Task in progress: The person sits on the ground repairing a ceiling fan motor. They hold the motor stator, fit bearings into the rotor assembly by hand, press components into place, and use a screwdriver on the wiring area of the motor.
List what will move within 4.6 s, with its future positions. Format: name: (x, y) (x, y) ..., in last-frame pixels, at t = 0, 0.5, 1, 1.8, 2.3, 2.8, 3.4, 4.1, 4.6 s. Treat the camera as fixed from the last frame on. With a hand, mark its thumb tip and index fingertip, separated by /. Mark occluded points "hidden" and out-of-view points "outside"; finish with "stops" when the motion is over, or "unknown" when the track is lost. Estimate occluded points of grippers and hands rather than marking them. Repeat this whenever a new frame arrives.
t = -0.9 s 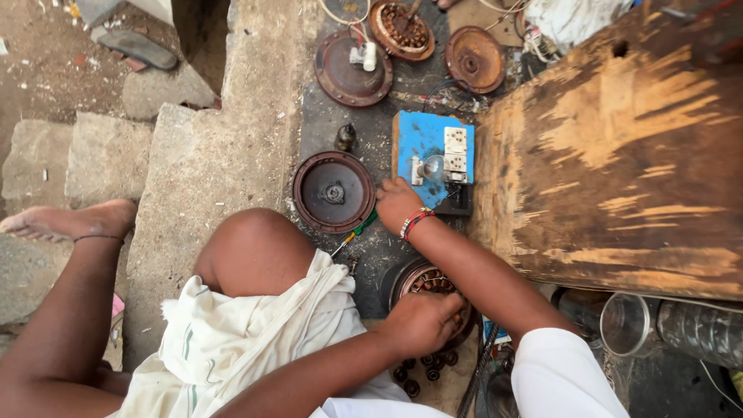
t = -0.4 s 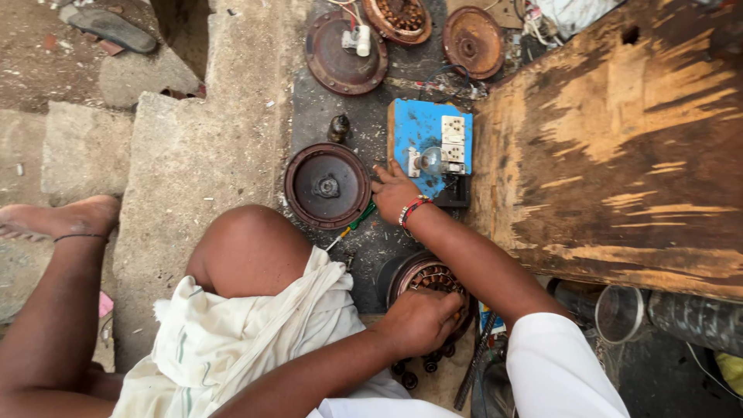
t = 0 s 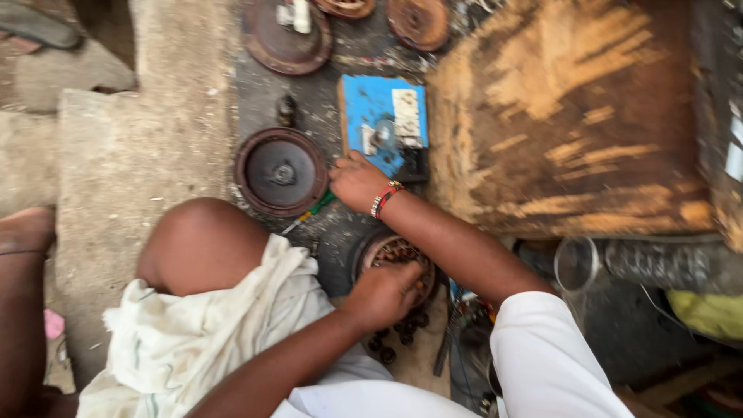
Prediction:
blue-handled screwdriver: hidden hidden hidden (479, 281) (475, 282) (467, 283) (467, 287) (466, 291) (458, 287)
left hand: (414, 287)/(418, 274) (411, 281)/(414, 268) (413, 288)/(416, 274) (398, 283)/(402, 268) stops
right hand: (335, 189)/(339, 191) (329, 178)/(332, 178) (326, 181)/(328, 182) (494, 290)/(489, 275) (487, 294)/(482, 279) (482, 293)/(477, 281) (461, 299)/(461, 290) (482, 310)/(476, 300) (466, 302)/(466, 292)

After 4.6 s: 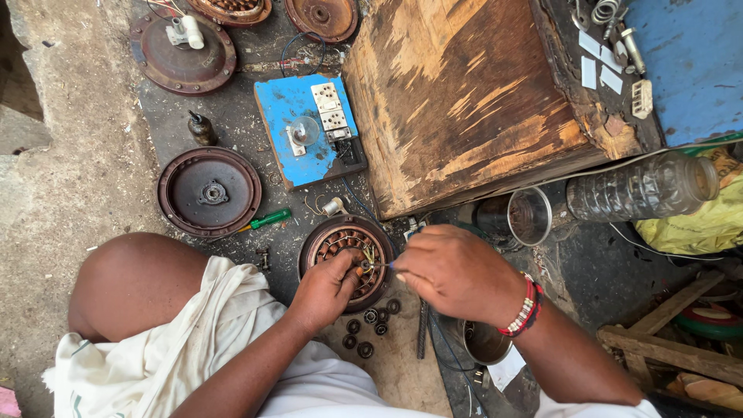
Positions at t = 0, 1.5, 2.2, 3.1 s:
blue-handled screwdriver: (394, 265) (424, 268) (404, 271) (410, 274)
right hand: (405, 278)/(403, 268) (450, 270)/(445, 261) (410, 277)/(411, 266) (397, 280)/(407, 272)

